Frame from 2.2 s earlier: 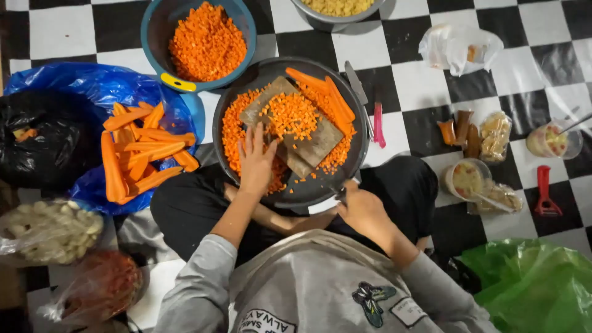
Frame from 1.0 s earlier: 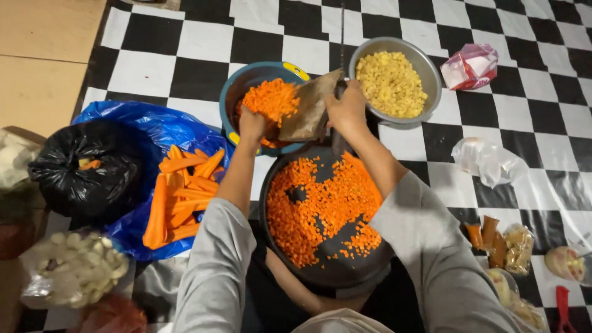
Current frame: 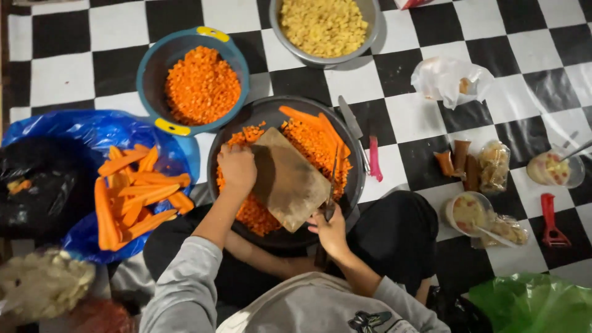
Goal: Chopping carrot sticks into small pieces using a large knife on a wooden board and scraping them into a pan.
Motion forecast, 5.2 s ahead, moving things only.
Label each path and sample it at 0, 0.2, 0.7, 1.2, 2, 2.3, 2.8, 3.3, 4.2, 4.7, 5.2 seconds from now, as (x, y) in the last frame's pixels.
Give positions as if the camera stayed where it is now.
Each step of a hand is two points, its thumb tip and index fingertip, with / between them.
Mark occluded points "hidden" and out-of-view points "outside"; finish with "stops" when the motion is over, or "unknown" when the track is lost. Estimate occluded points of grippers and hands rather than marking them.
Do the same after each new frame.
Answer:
large dark-handled knife: (332, 190) (339, 202) (349, 179) (297, 174) (288, 171) (314, 204) (287, 174) (295, 178) (283, 170) (307, 207) (285, 176)
carrot piece: (334, 135) (334, 135) (323, 118) (283, 165) (285, 166) (283, 168) (284, 168) (285, 164) (287, 166) stops
left hand: (252, 155)/(245, 154) (314, 131)/(315, 130) (313, 124)/(317, 121) (275, 164)/(259, 147) (277, 172)/(267, 153) (276, 172)/(264, 151) (272, 171)/(265, 155) (274, 168)/(265, 153) (272, 169)/(269, 159) (270, 167)/(266, 157) (266, 168)/(264, 163)
right hand: (318, 212)/(327, 202) (324, 213)/(338, 203) (335, 199)/(341, 190) (310, 202)/(309, 183) (304, 203)/(297, 182) (340, 246)/(327, 223) (303, 205)/(296, 185) (314, 220)/(308, 200) (297, 204)/(292, 184) (332, 250)/(321, 223) (301, 214)/(294, 193)

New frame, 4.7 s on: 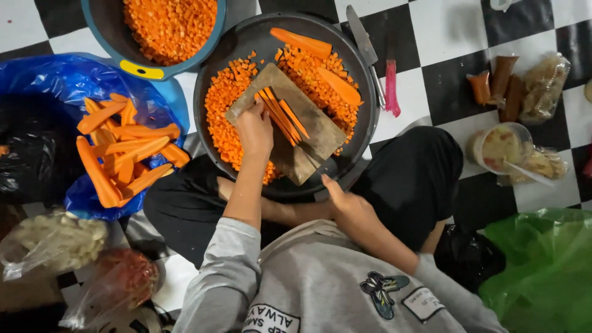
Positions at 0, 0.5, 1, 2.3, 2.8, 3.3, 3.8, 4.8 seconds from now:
large dark-handled knife: (309, 157) (283, 123) (300, 149) (288, 139) (278, 130) (286, 139) (278, 129) (281, 126)
carrot piece: (340, 87) (340, 87) (340, 87) (263, 120) (268, 121) stops
left hand: (266, 111)/(261, 99) (262, 113)/(260, 106) (260, 107)/(261, 104) (262, 116)/(250, 109) (258, 122)/(251, 106) (263, 121)/(255, 109) (258, 121)/(258, 116) (258, 112)/(250, 111)
right hand: (337, 202)/(325, 175) (302, 165)/(295, 141) (320, 183)/(314, 172) (304, 166)/(298, 148) (298, 161)/(290, 143) (313, 175)/(304, 155) (299, 162)/(292, 147) (305, 158)/(298, 144)

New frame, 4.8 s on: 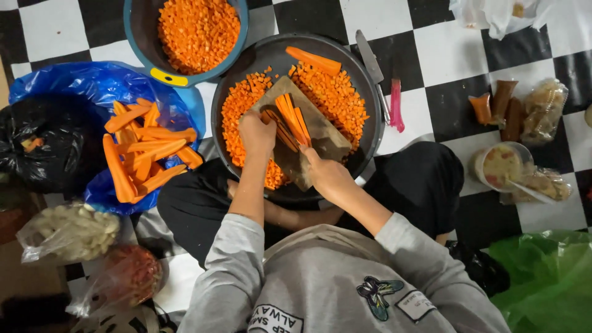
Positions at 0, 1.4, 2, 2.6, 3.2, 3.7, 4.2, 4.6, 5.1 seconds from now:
large dark-handled knife: (290, 135) (329, 149) (334, 145) (320, 141) (312, 137) (310, 133) (311, 136) (314, 146) (306, 136)
carrot piece: (294, 118) (294, 126) (283, 108) (288, 123) (284, 118) stops
carrot piece: (278, 129) (273, 116) hidden hidden hidden hidden hidden hidden hidden
left hand: (269, 122)/(261, 120) (277, 114)/(253, 99) (305, 113)/(272, 99) (288, 137)/(287, 104) (287, 129)/(276, 114) (288, 129)/(277, 111) stops
right hand: (312, 167)/(306, 153) (342, 180)/(337, 163) (346, 178)/(343, 161) (334, 173)/(330, 155) (321, 175)/(320, 153) (320, 170)/(318, 150) (321, 173)/(318, 151) (328, 187)/(328, 169) (316, 172)/(314, 153)

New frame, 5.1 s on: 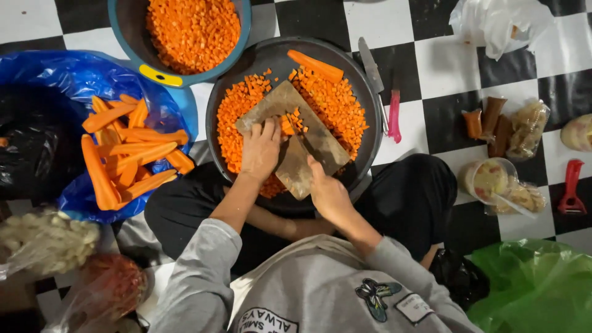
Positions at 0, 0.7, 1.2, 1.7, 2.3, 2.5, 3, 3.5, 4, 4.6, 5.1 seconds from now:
large dark-handled knife: (303, 144) (301, 150) (296, 141) (302, 151) (290, 135) (301, 156) (288, 136) (289, 145) (296, 151) (286, 147) (278, 143)
carrot piece: (285, 125) (283, 124) (283, 125) (281, 127) (279, 125) (279, 125) (277, 123) (275, 124) (272, 123) (268, 125) (265, 123)
left hand: (284, 137)/(276, 118) (286, 135)/(275, 115) (286, 135)/(274, 115) (287, 136)/(269, 109) (271, 136)/(271, 119) (277, 134)/(269, 117) (269, 133)/(268, 115) (271, 134)/(266, 116) (276, 132)/(256, 109) (262, 134)/(261, 118) (258, 134)/(254, 117)
right hand: (313, 181)/(311, 162) (314, 192)/(311, 166) (308, 178)/(304, 157) (316, 190)/(314, 172) (307, 177)/(305, 155) (317, 194)/(315, 177) (304, 177)/(301, 157) (304, 182)/(301, 164) (313, 191)/(310, 178) (305, 182)/(300, 165) (294, 178)/(290, 157)

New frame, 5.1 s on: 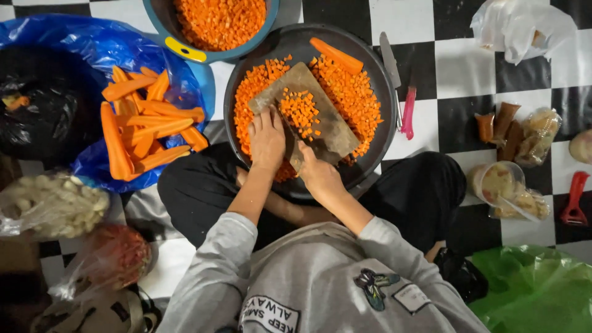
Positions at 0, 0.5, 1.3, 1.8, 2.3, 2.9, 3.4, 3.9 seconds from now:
large dark-handled knife: (293, 131) (302, 139) (299, 138) (290, 129) (289, 139) (318, 139) (317, 140) (301, 140)
left hand: (274, 121)/(272, 104) (281, 123)/(267, 103) (272, 124)/(269, 108) (270, 123)/(268, 113) (265, 122)/(261, 116) (280, 124)/(276, 117) (289, 127)/(286, 118) (282, 125)/(280, 115)
right hand: (306, 167)/(303, 146) (318, 174)/(314, 158) (316, 175)/(313, 160) (305, 165)/(302, 146) (310, 173)/(304, 156) (331, 174)/(327, 157) (330, 173)/(326, 157) (325, 181)/(321, 166)

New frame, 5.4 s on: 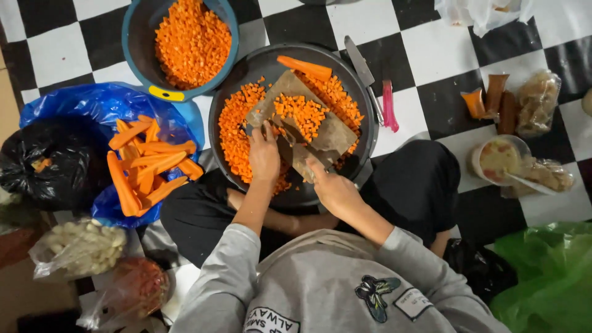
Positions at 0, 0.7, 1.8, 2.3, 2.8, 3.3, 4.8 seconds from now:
carrot piece: (278, 130) (276, 127) (279, 119) (281, 119) (284, 117) (282, 119) (278, 120)
left hand: (266, 137)/(265, 121) (268, 133)/(264, 127) (276, 131)/(273, 118) (273, 125)/(272, 124) (274, 126)/(273, 127) (272, 129)/(274, 124) (270, 130)/(273, 127)
right hand: (319, 183)/(312, 163) (307, 183)/(302, 166) (320, 178)/(316, 155) (316, 180)/(313, 165) (315, 180)/(310, 160) (314, 181)/(309, 164) (312, 174)/(304, 160)

